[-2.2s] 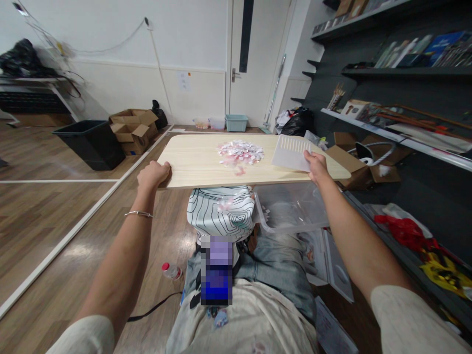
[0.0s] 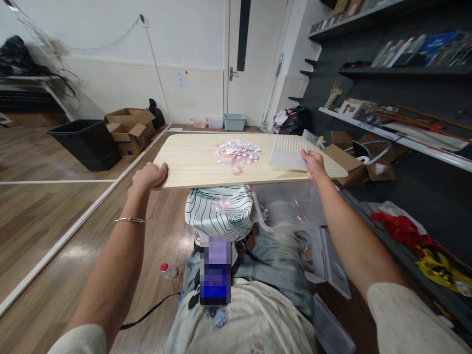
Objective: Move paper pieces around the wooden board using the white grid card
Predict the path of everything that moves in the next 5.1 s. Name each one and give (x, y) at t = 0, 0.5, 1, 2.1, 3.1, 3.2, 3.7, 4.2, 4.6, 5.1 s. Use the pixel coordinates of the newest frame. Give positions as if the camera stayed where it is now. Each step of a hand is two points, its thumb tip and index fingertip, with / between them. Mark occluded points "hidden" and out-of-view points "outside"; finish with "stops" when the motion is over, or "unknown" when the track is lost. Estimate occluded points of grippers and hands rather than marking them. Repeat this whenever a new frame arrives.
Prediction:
left hand: (166, 163)/(154, 168) (166, 163)/(154, 168) (155, 184)/(157, 188) (213, 275)/(204, 255) (191, 240)/(192, 243) (172, 222)/(171, 226) (151, 164)/(151, 167) (172, 164)/(168, 165) (171, 161)/(158, 160) (169, 160)/(155, 166)

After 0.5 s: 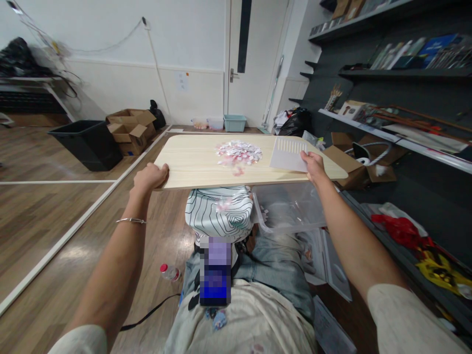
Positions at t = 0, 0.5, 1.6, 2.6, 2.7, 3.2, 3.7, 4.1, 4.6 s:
left hand: (167, 164)/(154, 169) (155, 185)/(158, 188) (213, 276)/(204, 256) (191, 240)/(192, 244) (172, 222)/(171, 226) (152, 165)/(152, 168) (172, 165)/(168, 166) (171, 161)/(158, 161) (170, 161)/(155, 167)

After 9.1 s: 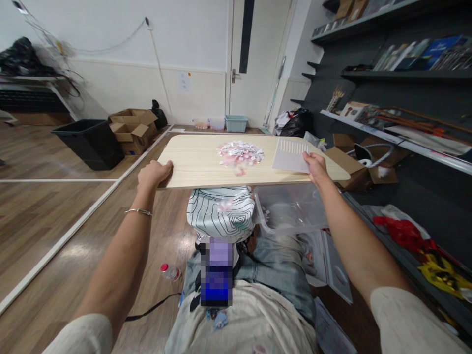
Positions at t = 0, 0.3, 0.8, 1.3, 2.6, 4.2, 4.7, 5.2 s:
left hand: (171, 161)/(157, 167) (171, 161)/(157, 167) (171, 161)/(158, 167) (171, 161)/(157, 167) (171, 161)/(158, 167) (148, 192)/(156, 201) (215, 260)/(205, 257) (218, 276)/(205, 257)

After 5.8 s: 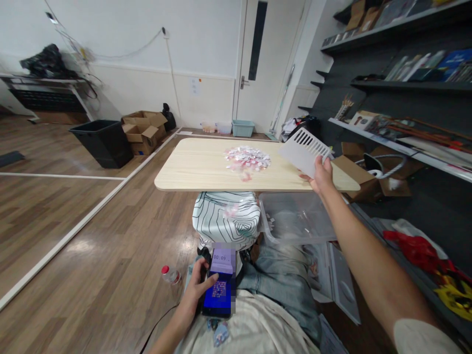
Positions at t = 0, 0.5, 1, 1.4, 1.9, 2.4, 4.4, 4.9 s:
white grid card: (305, 151) (276, 165) (272, 165) stops
left hand: (216, 271)/(208, 261) (204, 264)/(207, 264) (201, 260)/(208, 263) (205, 256)/(207, 263) (205, 256)/(206, 263) (205, 256)/(206, 264) (170, 226)/(170, 230) (182, 170)/(178, 169)
right hand: (313, 151)/(314, 157) (288, 159)/(289, 160) (283, 160)/(284, 161) stops

